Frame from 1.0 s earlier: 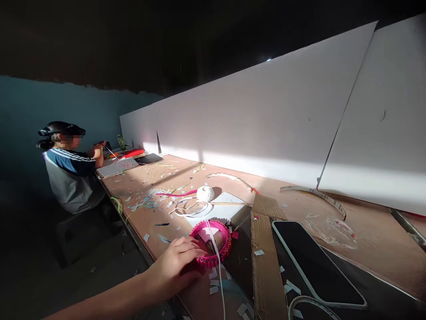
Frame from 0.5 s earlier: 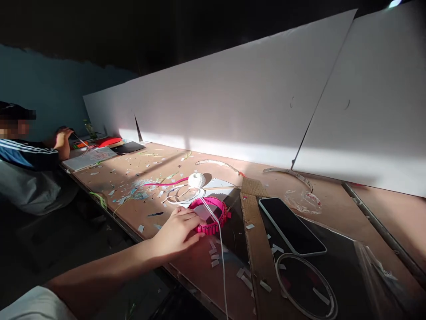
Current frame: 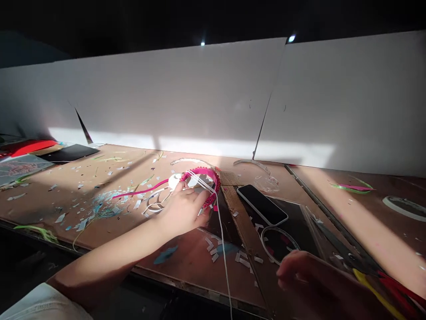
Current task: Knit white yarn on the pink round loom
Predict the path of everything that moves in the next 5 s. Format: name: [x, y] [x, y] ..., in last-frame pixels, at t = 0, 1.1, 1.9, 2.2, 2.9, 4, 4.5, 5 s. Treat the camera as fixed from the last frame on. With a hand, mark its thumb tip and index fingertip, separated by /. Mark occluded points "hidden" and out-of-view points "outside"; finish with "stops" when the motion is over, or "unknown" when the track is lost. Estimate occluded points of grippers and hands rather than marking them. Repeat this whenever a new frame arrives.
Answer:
pink round loom: [200, 188] [204, 185] [208, 212] [206, 205] [208, 203] [210, 193] stops
white yarn strand: [217, 200] [219, 206] [219, 215] [218, 218] [219, 215] [220, 210] stops
left hand: [208, 206]/[206, 199] [201, 205]/[202, 204] [208, 218]/[206, 208] [204, 213]/[207, 209] [199, 196]/[197, 193] [211, 214]/[213, 214] [210, 215]/[213, 214] [211, 216]/[212, 218]
right hand: [272, 257]/[271, 261] [225, 200]/[218, 197] [225, 205]/[219, 206] [217, 211]/[216, 217] [217, 210]/[219, 214] [225, 211]/[222, 209] [223, 212]/[220, 209] [223, 213]/[219, 212]

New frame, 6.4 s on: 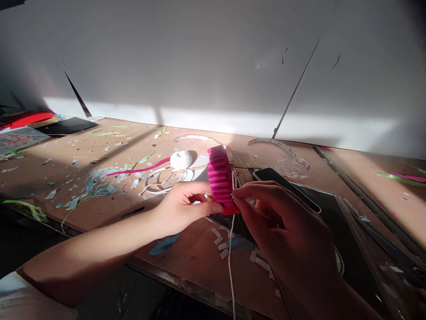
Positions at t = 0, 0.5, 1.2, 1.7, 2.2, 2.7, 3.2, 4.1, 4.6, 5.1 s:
pink round loom: [222, 180] [222, 181] [221, 181] [218, 178] [206, 168] [208, 169] [212, 186] [202, 207] stops
white yarn strand: [234, 200] [234, 199] [232, 200] [228, 193] [215, 181] [217, 183] [221, 197] [220, 201] stops
left hand: [222, 208]/[227, 204] [222, 211]/[227, 205] [223, 208]/[226, 203] [221, 204]/[223, 201] [212, 198]/[212, 193] [211, 197]/[209, 197] [207, 208]/[208, 210] [223, 205]/[218, 205] [220, 202]/[221, 205] [221, 205]/[216, 204]
right hand: [242, 205]/[234, 198] [243, 201]/[238, 202] [241, 198]/[232, 193] [236, 193]/[229, 190] [227, 178]/[219, 179] [227, 182]/[220, 182] [233, 190]/[230, 194] [227, 204]/[220, 199] [229, 201]/[232, 214] [226, 203]/[223, 199]

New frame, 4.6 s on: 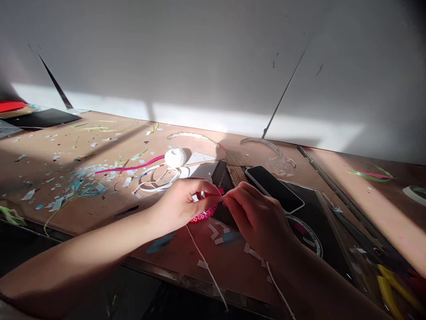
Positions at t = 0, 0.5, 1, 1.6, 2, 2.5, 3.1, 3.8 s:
pink round loom: [203, 204] [200, 204] [199, 203] [199, 203] [199, 203] [201, 201] [208, 186] [227, 181]
white yarn strand: [222, 198] [219, 198] [218, 202] [215, 202] [218, 202] [216, 200] [263, 197] [278, 189]
left hand: [219, 198]/[219, 202] [220, 201]/[214, 201] [220, 206]/[214, 203] [217, 201]/[211, 203] [217, 204]/[214, 206] [212, 195]/[211, 201] [213, 194]/[211, 201] [208, 165]/[203, 176]
right hand: [227, 198]/[230, 210] [225, 200]/[222, 196] [225, 199]/[221, 202] [223, 202]/[219, 205] [224, 201]/[226, 211] [219, 201]/[225, 215] [258, 176]/[256, 192] [281, 174]/[277, 194]

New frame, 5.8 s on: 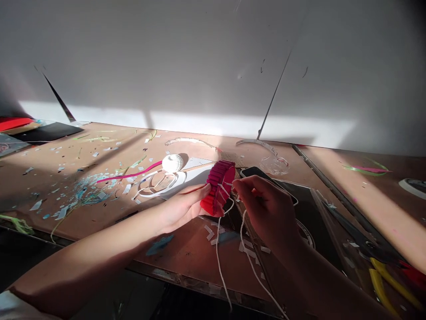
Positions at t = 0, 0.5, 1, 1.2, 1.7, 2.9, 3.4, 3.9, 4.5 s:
pink round loom: [218, 188] [221, 191] [222, 193] [223, 193] [221, 193] hidden [202, 175] [212, 165] [214, 170]
white yarn strand: [238, 197] [237, 200] [235, 201] [234, 201] [232, 201] [252, 201] [238, 199] [236, 184] [237, 186]
left hand: [213, 187]/[225, 184] [214, 190]/[226, 199] [216, 193]/[228, 199] stops
right hand: [235, 183]/[238, 197] [233, 185]/[236, 197] [232, 186]/[234, 198] [231, 186]/[235, 199] [229, 188]/[231, 198] [241, 173]/[238, 185] [229, 182]/[230, 194] [234, 177]/[234, 186] [228, 179]/[229, 189]

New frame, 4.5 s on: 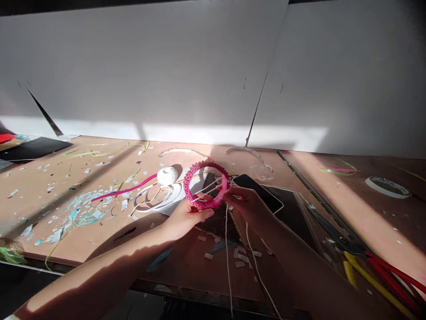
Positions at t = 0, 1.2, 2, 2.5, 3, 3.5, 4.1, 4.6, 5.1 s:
pink round loom: [207, 185] [205, 214] [207, 214] [205, 214] [205, 214] [205, 214] [206, 214] [207, 214] [206, 211]
white yarn strand: [228, 199] [209, 203] [209, 210] [208, 210] [208, 210] [207, 211] [208, 210] [208, 210] [210, 218]
left hand: [215, 211]/[216, 204] [204, 206]/[209, 211] [209, 212]/[208, 216] [208, 212]/[204, 214] [208, 211]/[200, 214] [206, 212]/[200, 214] [206, 208]/[203, 212] [193, 222]/[200, 227] [196, 225]/[199, 225]
right hand: [220, 194]/[222, 202] [206, 199]/[215, 214] [210, 207]/[215, 215] [208, 209]/[208, 213] [209, 209]/[208, 212] [209, 209]/[206, 210] [208, 206]/[209, 208] [210, 206]/[212, 209] [211, 217]/[213, 222]

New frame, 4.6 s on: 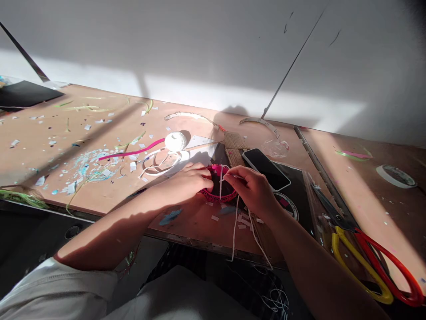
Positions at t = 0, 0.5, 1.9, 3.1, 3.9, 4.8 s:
white yarn strand: [222, 180] [221, 187] stops
right hand: [225, 176]/[226, 180] [223, 186]/[224, 191] [222, 186]/[222, 190] [225, 192]/[222, 193] [226, 191]/[219, 193] [225, 190]/[218, 190]

